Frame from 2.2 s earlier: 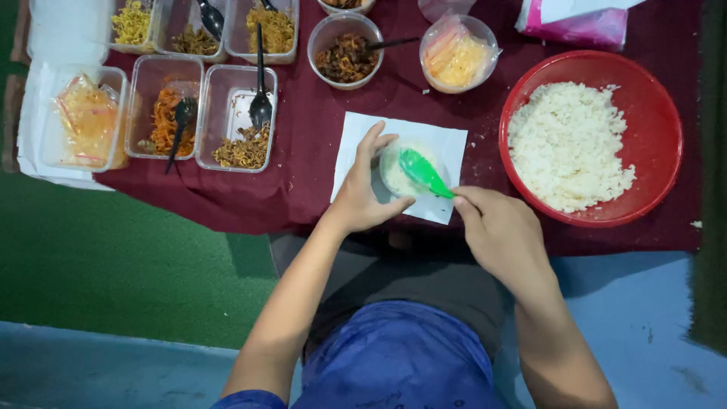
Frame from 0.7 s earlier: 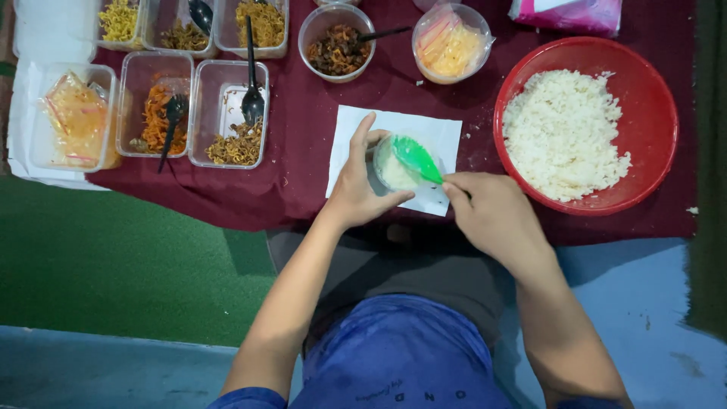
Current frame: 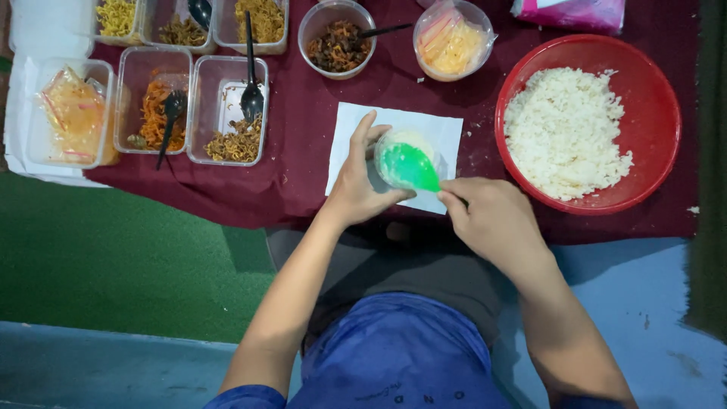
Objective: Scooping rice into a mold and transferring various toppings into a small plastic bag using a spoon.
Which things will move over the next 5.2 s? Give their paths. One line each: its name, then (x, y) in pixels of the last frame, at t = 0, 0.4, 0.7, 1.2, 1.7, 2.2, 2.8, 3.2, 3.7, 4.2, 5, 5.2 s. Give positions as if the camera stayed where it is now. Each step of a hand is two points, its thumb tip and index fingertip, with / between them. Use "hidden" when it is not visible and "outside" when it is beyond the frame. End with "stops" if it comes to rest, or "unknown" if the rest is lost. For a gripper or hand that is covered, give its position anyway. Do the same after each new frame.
green plastic rice scoop: (415, 170) (417, 166) (422, 159) (420, 162) (422, 158) (419, 159) (420, 163) (421, 165) (573, 140) (629, 127) (593, 125) (605, 114)
left hand: (412, 193)/(370, 112) (408, 191)/(373, 112) (407, 191)/(373, 112) (406, 193)/(376, 114) (412, 191)/(375, 112) (408, 192)/(372, 112) (409, 191)/(373, 111) (412, 194)/(378, 114) (410, 190)/(380, 112) (413, 190)/(387, 112) (410, 190)/(387, 117) (411, 191)/(387, 118)
right hand: (442, 189)/(432, 189) (448, 183)/(440, 183) (455, 176)/(445, 177) (452, 181)/(443, 182) (450, 180)/(442, 179) (452, 181)/(442, 178) (452, 184)/(442, 182) (445, 187)/(443, 184) (611, 180)/(594, 174) (638, 167)/(652, 148) (600, 166)/(605, 152) (610, 160)/(626, 134)

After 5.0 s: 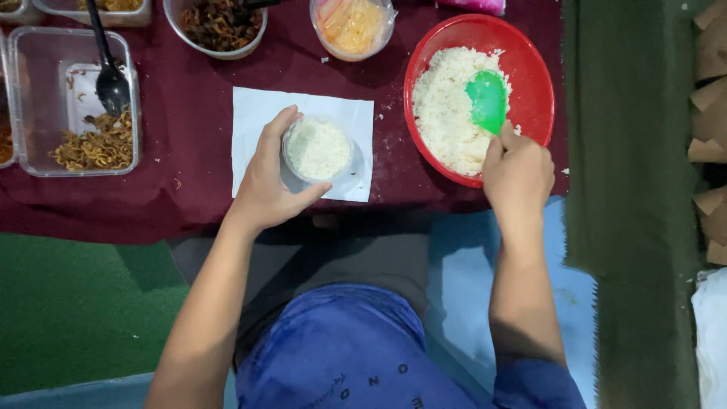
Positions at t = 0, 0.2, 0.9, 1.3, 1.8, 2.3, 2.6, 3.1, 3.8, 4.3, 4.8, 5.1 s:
green plastic rice scoop: (490, 106) (499, 96) (442, 102) (449, 103) (402, 127) (355, 129) (359, 166) (346, 152) (347, 161) (331, 150) (338, 168) (329, 148)
left hand: (328, 185)/(291, 107) (329, 186)/(292, 109) (329, 185)/(295, 111) (329, 186)/(294, 110) (326, 192)/(279, 107) (324, 194)/(269, 106) (328, 196)/(271, 106) (328, 198)/(271, 106) (328, 195)/(271, 106) (329, 197)/(273, 108) (326, 196)/(271, 105) (326, 193)/(266, 101)
right hand: (498, 143)/(501, 130) (506, 138)/(517, 114) (453, 136)/(453, 132) (469, 133)/(468, 121) (441, 160)/(432, 140) (386, 173)/(382, 148) (387, 190)/(386, 177) (370, 174)/(379, 179) (376, 177)/(387, 189) (361, 160)/(360, 166) (378, 171)/(377, 177) (367, 155)/(366, 161)

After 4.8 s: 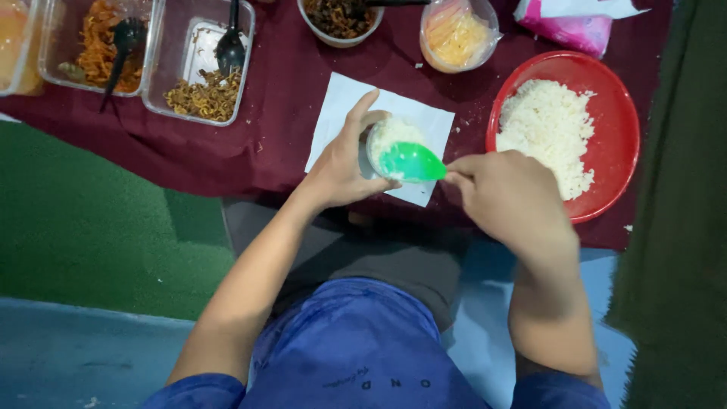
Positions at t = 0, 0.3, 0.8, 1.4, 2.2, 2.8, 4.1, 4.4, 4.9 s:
green plastic rice scoop: (416, 164) (412, 144) (424, 160) (419, 151) (419, 157) (419, 144) (419, 150) (420, 152) (425, 155)
left hand: (393, 189)/(370, 91) (394, 186)/(368, 87) (391, 187)/(367, 88) (392, 189)/(372, 90) (393, 191)/(383, 95) (392, 186)/(379, 92) (391, 189)/(388, 97) stops
right hand: (456, 175)/(450, 181) (448, 158)/(442, 164) (466, 166)/(461, 174) (452, 170)/(445, 176) (455, 174)/(447, 177) (454, 157)/(450, 160) (454, 159)/(450, 166) (457, 157)/(454, 171) (461, 181)/(455, 173)

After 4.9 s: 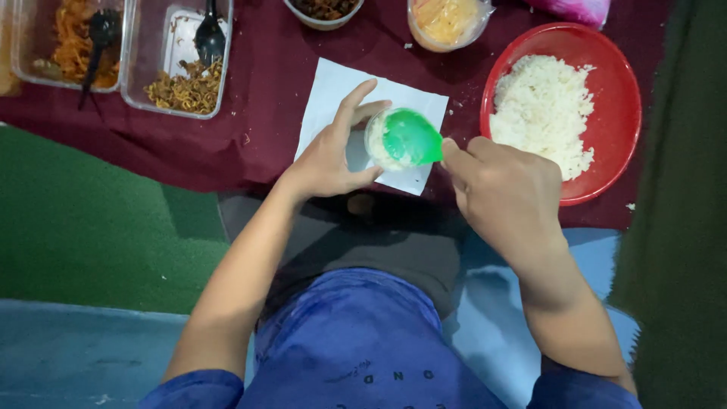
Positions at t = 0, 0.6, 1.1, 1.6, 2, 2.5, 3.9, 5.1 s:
green plastic rice scoop: (416, 139) (432, 145) (446, 131) (443, 151) (420, 133) (426, 129) (413, 137) (420, 135)
left hand: (379, 173)/(373, 81) (380, 174)/(372, 84) (388, 173)/(378, 85) (388, 177)/(404, 74) (392, 171)/(379, 72) (391, 174)/(366, 73) (389, 175)/(369, 78) (391, 178)/(369, 81)
right hand: (454, 165)/(447, 157) (457, 162)/(460, 160) (493, 150)/(481, 152) (481, 171)/(474, 168) (447, 149)/(443, 163) (459, 154)/(454, 145) (440, 159)/(436, 159) (453, 160)/(443, 158)

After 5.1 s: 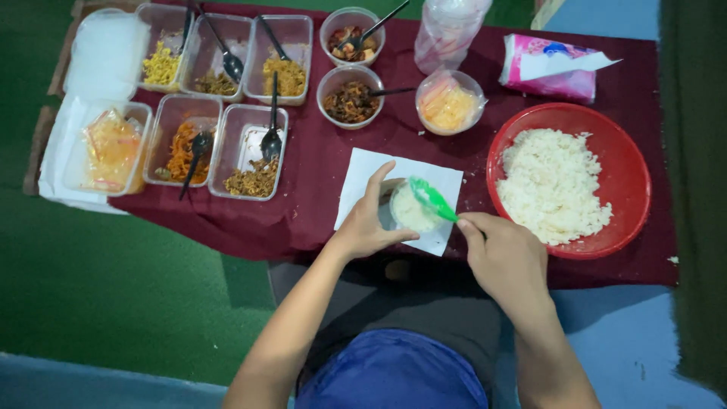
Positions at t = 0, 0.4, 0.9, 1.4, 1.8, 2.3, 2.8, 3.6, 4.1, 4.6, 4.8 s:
green plastic rice scoop: (435, 201) (432, 206) (432, 214) (438, 214) (432, 214) (430, 215) (429, 214) (438, 217) (442, 215) (438, 211) (436, 205)
left hand: (414, 239)/(390, 163) (416, 240)/(391, 162) (416, 242)/(391, 162) (417, 243)/(392, 164) (418, 243)/(394, 163) (418, 243)/(395, 164) (418, 242)/(395, 163) (421, 243)/(409, 178) (422, 251)/(412, 185) (423, 253)/(410, 177) (420, 243)/(406, 173)
right hand: (466, 220)/(458, 219) (461, 227)/(456, 226) (466, 228)/(462, 228) (472, 232)/(463, 235) (467, 225)/(460, 226) (461, 229)/(455, 224) (458, 231)/(452, 225) (471, 238)/(460, 229) (473, 241)/(466, 232) (469, 234)/(462, 223) (466, 229)/(461, 217)

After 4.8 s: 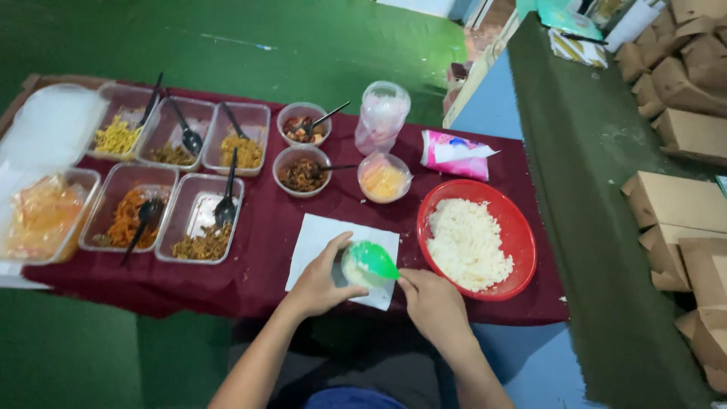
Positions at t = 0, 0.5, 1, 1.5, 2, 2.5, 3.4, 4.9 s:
green plastic rice scoop: (377, 261) (381, 263) (375, 260) (376, 253) (371, 254) (368, 259) (384, 260) (450, 240)
left hand: (365, 295)/(350, 234) (359, 292)/(342, 232) (361, 294)/(338, 227) (363, 291)/(339, 226) (361, 293)/(338, 226) (362, 292)/(338, 226) (366, 293)/(342, 228) (370, 290)/(345, 240)
right hand: (403, 280)/(399, 271) (404, 276)/(400, 276) (402, 270)/(396, 269) (396, 268)/(397, 264) (394, 265)/(389, 264) (391, 272)/(386, 270) (406, 277)/(402, 273) (478, 270)/(473, 261)

